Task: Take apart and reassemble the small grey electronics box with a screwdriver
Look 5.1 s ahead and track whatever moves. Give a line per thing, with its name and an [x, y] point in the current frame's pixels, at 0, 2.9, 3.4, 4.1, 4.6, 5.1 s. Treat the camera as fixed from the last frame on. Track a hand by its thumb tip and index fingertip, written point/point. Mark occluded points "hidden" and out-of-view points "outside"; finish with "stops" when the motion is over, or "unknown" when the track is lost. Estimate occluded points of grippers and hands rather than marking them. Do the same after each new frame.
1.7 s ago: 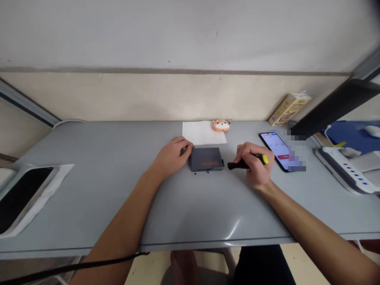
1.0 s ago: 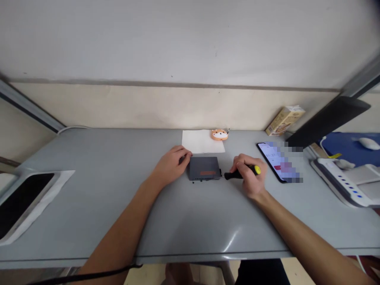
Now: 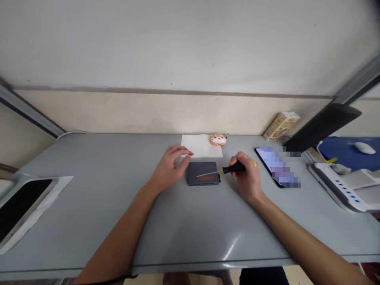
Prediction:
black and yellow screwdriver: [230, 169] [229, 164] [230, 164] [237, 161] [236, 160] [230, 163]
grey box cover with orange lettering: [204, 173] [204, 173] [204, 173] [204, 173] [203, 172] [189, 179]
right hand: [238, 157]/[232, 167] [237, 153]/[231, 162] [237, 154]/[231, 162] [248, 151]/[242, 159] [247, 151]/[240, 159] [237, 154]/[231, 164]

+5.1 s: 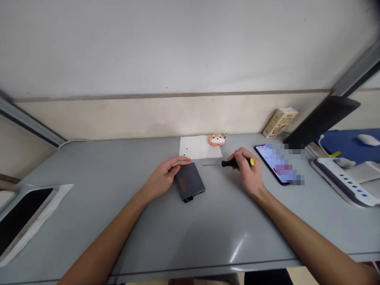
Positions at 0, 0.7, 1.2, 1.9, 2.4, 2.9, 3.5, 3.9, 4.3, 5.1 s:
black and yellow screwdriver: [229, 163] [229, 172] [226, 175] [233, 167] [233, 165] [230, 167] [234, 161] [234, 161] [235, 161] [245, 170]
grey box cover with orange lettering: [189, 181] [184, 179] [184, 179] [187, 180] [187, 180] [186, 180] [184, 179] [184, 179] [187, 179] [197, 179]
left hand: [183, 165]/[191, 164] [186, 168]/[189, 163] [186, 169]/[191, 166] [198, 181]/[200, 182] [197, 180]/[199, 181] [198, 180]/[199, 183] [190, 150]/[190, 151] [188, 151]/[187, 154] [180, 171]/[179, 171] [184, 181]/[181, 176]
right hand: [236, 153]/[230, 163] [233, 159]/[229, 170] [228, 161]/[226, 173] [241, 152]/[236, 162] [242, 151]/[238, 160] [238, 152]/[235, 161] [242, 149]/[239, 156] [242, 149]/[238, 156] [243, 149]/[240, 156] [250, 158]/[247, 169]

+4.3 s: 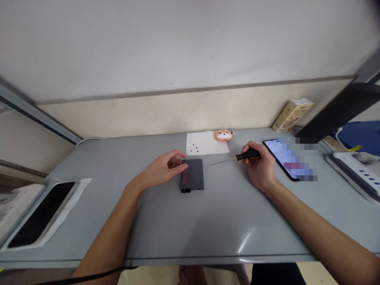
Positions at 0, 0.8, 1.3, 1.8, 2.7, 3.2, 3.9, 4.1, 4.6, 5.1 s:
black and yellow screwdriver: [241, 157] [251, 166] [251, 166] [236, 172] [252, 159] [240, 163] [226, 163] [225, 162] [209, 144] [207, 144]
grey box cover with orange lettering: [192, 175] [202, 174] [210, 171] [217, 170] [240, 167] [249, 164] stops
left hand: [186, 167]/[185, 166] [190, 176]/[187, 172] [202, 185]/[202, 160] [210, 184]/[209, 160] [205, 181]/[207, 165] [205, 181]/[206, 160] [206, 182]/[205, 158] [206, 182]/[204, 160] [206, 182]/[204, 161] [206, 182]/[200, 166]
right hand: [249, 144]/[246, 152] [256, 154]/[253, 165] [256, 153]/[252, 164] [244, 162]/[240, 171] [264, 145]/[257, 155] [250, 151]/[243, 161] [231, 154]/[227, 162] [231, 151]/[228, 160] [204, 129]/[209, 141] [207, 135]/[211, 122]

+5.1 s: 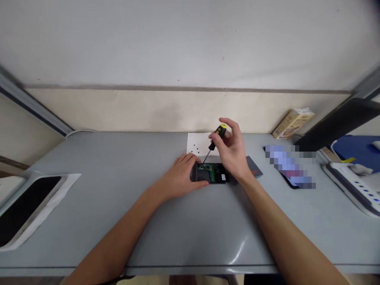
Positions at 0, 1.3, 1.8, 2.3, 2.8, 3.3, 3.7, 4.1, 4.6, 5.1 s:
black and yellow screwdriver: [214, 144] [216, 145] [222, 145] stops
right hand: [215, 135]/[219, 122] [237, 121]/[223, 132] [243, 121]/[231, 135] [245, 123]/[232, 135] [245, 123]/[227, 136] [243, 123]/[230, 137] [241, 122]/[231, 137] stops

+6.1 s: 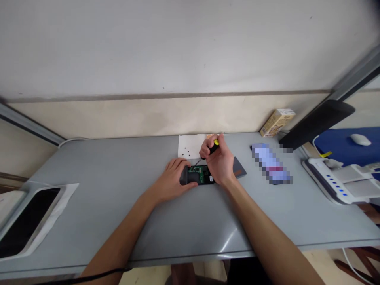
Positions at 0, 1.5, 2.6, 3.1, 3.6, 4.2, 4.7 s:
black and yellow screwdriver: [207, 154] [210, 152] [240, 140] [259, 137] [261, 140] [250, 186] [236, 186]
grey box cover with orange lettering: [238, 168] [238, 168] [238, 168] [238, 168] [238, 168] [238, 168] [224, 172]
green circuit board: [202, 175] [202, 175] [202, 175] [204, 174] [208, 175] [212, 205] [206, 202]
left hand: [196, 184]/[192, 169] [192, 177]/[191, 166] [206, 150]/[206, 148] [204, 182]/[205, 162] [209, 183]/[212, 162] [215, 218]/[223, 195] [182, 163]/[184, 154]
right hand: [222, 132]/[214, 148] [224, 132]/[219, 145] [257, 132]/[257, 135] [281, 123]/[272, 131] [275, 123]/[262, 135] [241, 184]/[239, 174] [228, 184]/[224, 170]

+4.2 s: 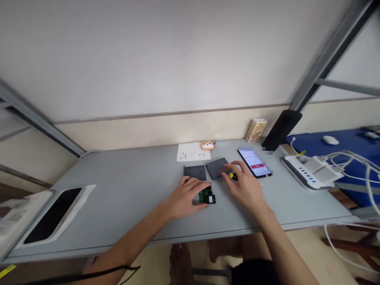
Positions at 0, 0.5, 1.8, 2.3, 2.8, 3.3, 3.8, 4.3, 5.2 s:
black and yellow screwdriver: [233, 176] [224, 179] [219, 178] [211, 195] [217, 162] [214, 166] [216, 165] [210, 161] [216, 157]
grey box cover with orange lettering: [218, 168] [213, 167] [209, 167] [210, 169] [207, 168] [208, 169] [207, 169] [208, 168] [210, 167]
grey box base tray: [195, 173] [195, 173] [190, 171] stops
left hand: [207, 206]/[213, 186] [180, 164]/[182, 158] [183, 174]/[188, 173] [175, 169]/[178, 163] [180, 173]/[180, 168] [182, 176]/[179, 169] [186, 179]/[180, 174] [182, 180]/[184, 178] [182, 177]/[186, 177]
right hand: [226, 174]/[225, 168] [217, 178]/[214, 168] [214, 176]/[211, 169] [202, 201]/[200, 195] [208, 163]/[207, 162] [210, 164]/[209, 163] [210, 164]/[208, 164] [205, 161]/[203, 161] [208, 156]/[207, 156]

